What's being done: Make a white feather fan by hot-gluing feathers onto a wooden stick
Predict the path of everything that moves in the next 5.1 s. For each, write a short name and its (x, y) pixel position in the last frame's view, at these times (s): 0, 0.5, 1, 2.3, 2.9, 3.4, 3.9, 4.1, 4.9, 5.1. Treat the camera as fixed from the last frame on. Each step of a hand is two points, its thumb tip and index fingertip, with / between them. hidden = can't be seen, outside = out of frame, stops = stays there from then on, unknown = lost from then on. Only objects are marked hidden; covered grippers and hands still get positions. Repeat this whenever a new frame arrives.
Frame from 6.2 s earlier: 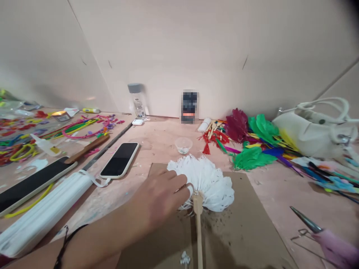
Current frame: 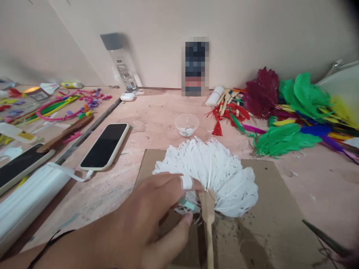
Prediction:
pink hot glue gun: hidden hidden hidden (232, 263) hidden outside outside outside outside hidden
light blue tweezers: (188, 204) outside outside (172, 260) (183, 242) (186, 249) (181, 253) (171, 249) (172, 257) outside
left hand: (186, 209)/(199, 209) outside outside outside outside outside outside outside outside outside

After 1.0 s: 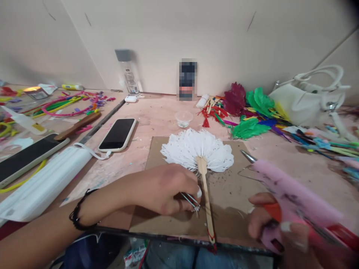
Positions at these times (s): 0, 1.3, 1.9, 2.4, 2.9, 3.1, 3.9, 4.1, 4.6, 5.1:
pink hot glue gun: (294, 205) (217, 190) (265, 209) (266, 208) (264, 204) (247, 195) (246, 196) (264, 203) stops
light blue tweezers: (190, 200) (183, 180) (188, 173) (190, 177) (188, 176) (183, 170) (183, 174) (185, 186) (188, 196) (190, 202)
left hand: (192, 206)/(197, 213) (181, 205)/(188, 209) (209, 194)/(207, 193) (212, 198)/(207, 197) (209, 193)/(206, 194) (206, 186)/(204, 189) (210, 192)/(210, 195) (213, 202)/(216, 203) (213, 207)/(216, 207) (213, 208)/(215, 214)
right hand: (285, 217)/(261, 203) (202, 199)/(201, 193) (211, 199)/(219, 199) (211, 195)/(214, 195) (215, 197)/(222, 193) (211, 198)/(213, 197) (213, 201)/(217, 199) (223, 198)/(226, 191) (217, 201)/(226, 194) (217, 203)/(221, 194)

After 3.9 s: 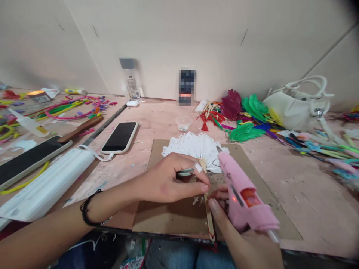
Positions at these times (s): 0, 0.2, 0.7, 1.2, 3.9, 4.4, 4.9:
pink hot glue gun: (244, 194) (260, 199) (263, 202) (261, 201) hidden (286, 219) (276, 211)
light blue tweezers: (185, 173) (187, 184) (189, 193) (192, 199) (191, 184) (194, 200) (201, 220)
left hand: (211, 189)/(211, 192) (213, 198)/(216, 200) (213, 203)/(216, 203) (214, 203)/(216, 209) (216, 201)/(215, 203) (222, 216)/(224, 217) (221, 217)/(225, 226)
right hand: (214, 200)/(217, 198) (222, 195)/(225, 190) (217, 199)/(225, 193) (218, 200)/(221, 192) unknown

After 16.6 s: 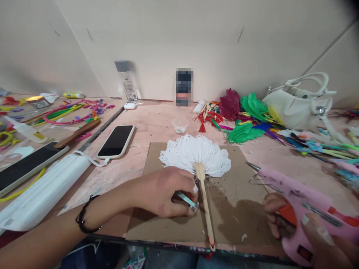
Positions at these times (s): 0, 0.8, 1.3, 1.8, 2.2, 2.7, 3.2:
pink hot glue gun: hidden (305, 208) (269, 211) (267, 208) (274, 211) (273, 222) (271, 223)
light blue tweezers: (187, 200) (192, 202) (191, 195) (193, 194) (192, 190) (199, 208) (200, 204)
left hand: (192, 213)/(193, 209) (187, 207)/(196, 211) (198, 207)/(201, 207) (190, 204)/(198, 209) (192, 203)/(197, 209) (212, 221)/(216, 229) (216, 217)/(204, 227)

